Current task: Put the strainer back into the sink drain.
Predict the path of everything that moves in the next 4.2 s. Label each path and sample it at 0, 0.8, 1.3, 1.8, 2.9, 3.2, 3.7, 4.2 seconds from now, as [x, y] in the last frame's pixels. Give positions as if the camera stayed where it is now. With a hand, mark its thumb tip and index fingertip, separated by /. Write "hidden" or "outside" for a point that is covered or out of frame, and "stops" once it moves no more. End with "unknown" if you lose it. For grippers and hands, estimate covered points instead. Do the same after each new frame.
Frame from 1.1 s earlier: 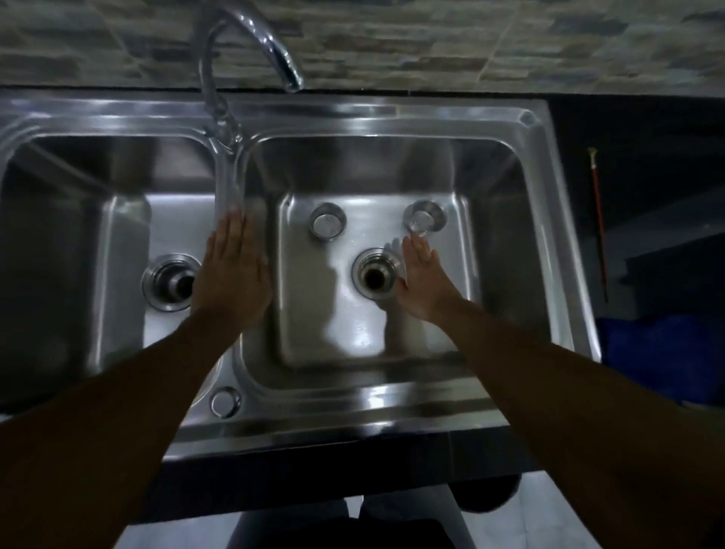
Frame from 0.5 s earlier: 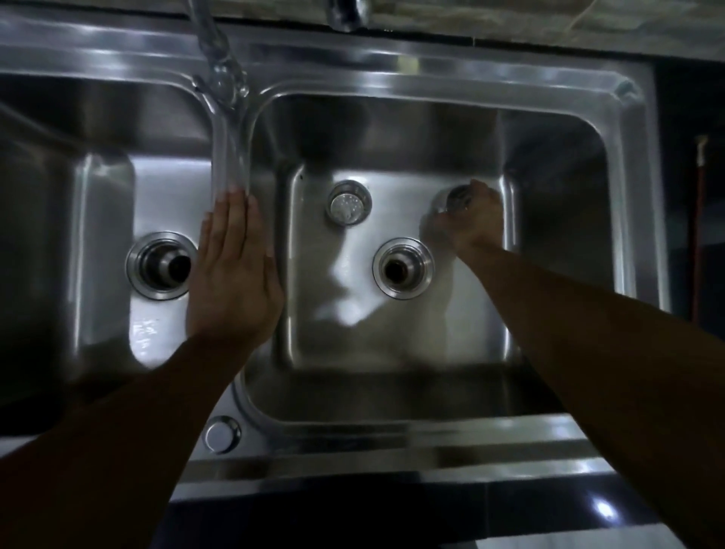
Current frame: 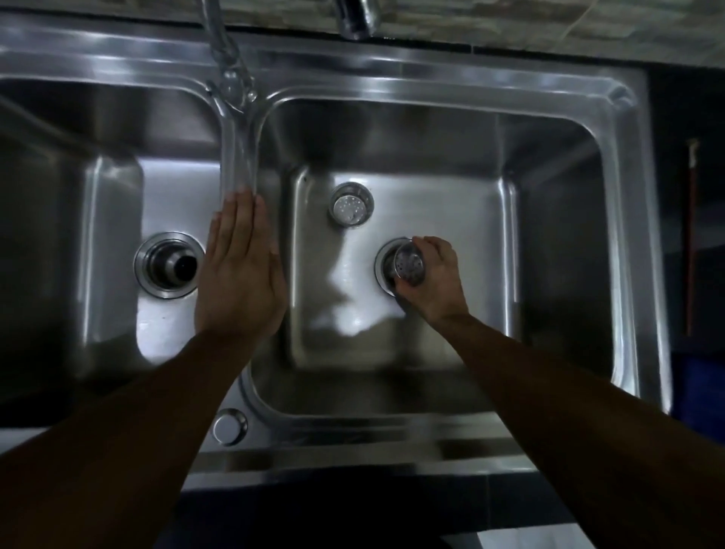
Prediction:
round metal sink strainer: [408, 263] [400, 268] hidden hidden [392, 271] stops
round metal sink strainer: [350, 205] [350, 205] [350, 205] [350, 230] [144, 262] [146, 264] [152, 268] [84, 296]
left hand: [265, 244]/[251, 195] [266, 247]/[253, 197] [267, 245]/[253, 197] [265, 246]/[254, 199] outside outside outside outside
right hand: [398, 287]/[416, 242] [406, 282]/[407, 256] [346, 244]/[370, 186] [331, 259]/[359, 204] [148, 294]/[149, 239] [152, 293]/[148, 237] [163, 293]/[164, 246] [120, 287]/[110, 256]

